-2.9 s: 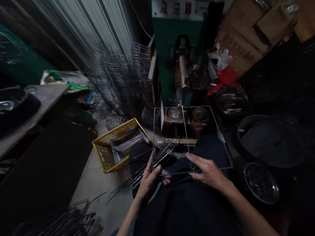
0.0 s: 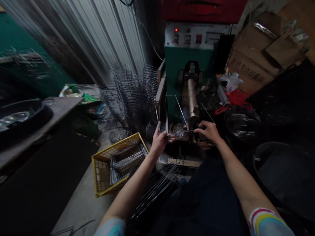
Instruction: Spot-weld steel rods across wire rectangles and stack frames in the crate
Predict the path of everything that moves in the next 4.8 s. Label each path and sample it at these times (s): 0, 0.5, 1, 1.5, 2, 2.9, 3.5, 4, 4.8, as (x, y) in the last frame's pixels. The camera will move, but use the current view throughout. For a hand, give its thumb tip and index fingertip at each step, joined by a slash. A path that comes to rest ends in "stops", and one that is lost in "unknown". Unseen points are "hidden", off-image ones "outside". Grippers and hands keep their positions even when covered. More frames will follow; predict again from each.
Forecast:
rectangular wire frame: (183, 115) (184, 114) (184, 167) (206, 152) (260, 168) (215, 157) (211, 160) (201, 155) (191, 147)
straight steel rod: (182, 113) (183, 113) (182, 167) hidden hidden hidden hidden hidden hidden
left hand: (168, 130)/(160, 123) (168, 131)/(161, 124) (144, 179)/(146, 162) (171, 163)/(166, 168) (232, 163)/(230, 160) (197, 155)/(194, 155) (196, 159)/(192, 159) (186, 154)/(183, 155) (173, 152)/(174, 153)
right hand: (194, 130)/(200, 129) (202, 124)/(205, 120) (221, 196)/(221, 197) (279, 192)/(277, 189) outside (279, 222)/(280, 222) (283, 229)/(285, 232) outside (196, 147)/(196, 151)

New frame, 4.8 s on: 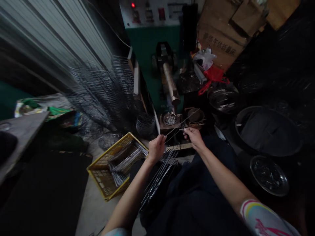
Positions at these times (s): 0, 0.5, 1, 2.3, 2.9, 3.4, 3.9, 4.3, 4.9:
rectangular wire frame: (180, 129) (173, 125) (174, 122) (172, 122) (176, 118) (176, 117) (144, 147) (111, 204) hidden
small metal piece: (184, 131) (174, 124) (175, 121) (174, 119) (177, 117) (178, 116) hidden hidden hidden
left hand: (165, 138)/(166, 139) (160, 137)/(162, 138) (162, 136)/(164, 137) (162, 133)/(164, 135) (164, 130)/(166, 132) (164, 125)/(165, 128) (135, 148)/(137, 149) (75, 184)/(85, 180) (124, 180)/(124, 183)
right hand: (184, 128)/(185, 132) (175, 124)/(176, 126) (175, 122)/(176, 125) (174, 120)/(176, 122) (178, 117)/(179, 122) (180, 115)/(180, 120) (177, 176)/(175, 176) (183, 172)/(182, 170) (186, 169)/(186, 167)

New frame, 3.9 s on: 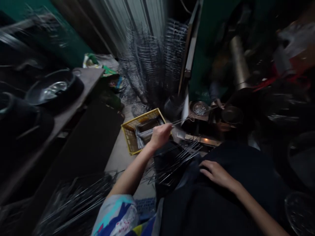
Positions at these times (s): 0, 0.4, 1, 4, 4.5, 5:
rectangular wire frame: (180, 130) (136, 163) hidden hidden hidden hidden
rectangular wire frame: hidden hidden hidden hidden (223, 171) (234, 164)
straight steel rod: hidden hidden hidden outside (232, 173) (255, 161)
left hand: (171, 128)/(172, 129) (116, 136)/(122, 136) (151, 150)/(149, 152) unknown
right hand: (201, 170)/(198, 169) (208, 169)/(206, 166) (210, 166)/(209, 165) outside (237, 211)/(232, 184) (248, 200)/(248, 178)

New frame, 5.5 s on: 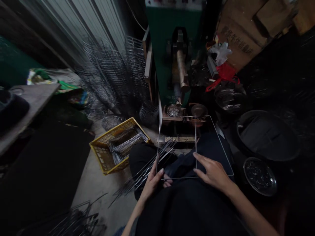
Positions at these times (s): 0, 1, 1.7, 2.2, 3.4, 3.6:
rectangular wire frame: (193, 147) (189, 138) (190, 136) (186, 116) (178, 89) (175, 92)
straight steel rod: (196, 144) (187, 135) (188, 135) (185, 115) (175, 87) (174, 91)
left hand: (165, 169)/(157, 159) (163, 165)/(153, 153) (164, 165)/(154, 152) (165, 140)/(157, 129) (161, 102)/(154, 97) (156, 110)/(150, 103)
right hand: (196, 169)/(192, 154) (194, 171)/(187, 154) (198, 169)/(189, 153) (191, 142)/(187, 128) (199, 95)/(202, 90) (203, 99)/(202, 99)

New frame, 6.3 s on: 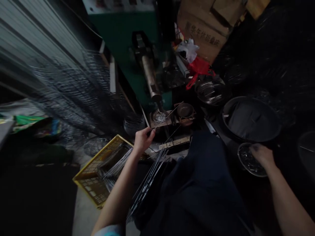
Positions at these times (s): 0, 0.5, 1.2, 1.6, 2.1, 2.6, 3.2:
rectangular wire frame: (170, 131) (167, 127) (160, 122) (159, 120) (158, 118) (158, 117) (161, 117)
small metal piece: (251, 149) (170, 131) (161, 121) (160, 119) (159, 117) (158, 116) (163, 114)
left hand: (155, 131)/(153, 135) (157, 127)/(155, 129) (149, 135)/(147, 141) (148, 132)/(146, 139) (147, 130)/(146, 136) (146, 128)/(145, 135) (147, 120)/(145, 126)
right hand: (241, 139)/(242, 140) (168, 130)/(171, 131) (160, 121)/(163, 123) (159, 120)/(163, 121) (159, 117)/(163, 119) (158, 116)/(162, 118) (162, 114)/(165, 115)

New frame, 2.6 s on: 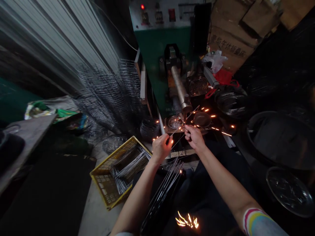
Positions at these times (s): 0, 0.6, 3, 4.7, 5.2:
left hand: (172, 137)/(169, 144) (172, 129)/(169, 134) (137, 189)/(137, 187) (203, 201)/(194, 177) (201, 203)/(185, 180)
right hand: (185, 127)/(187, 129) (189, 124)/(190, 125) (188, 161)/(189, 159) (277, 151)/(279, 149) (264, 142)/(266, 144)

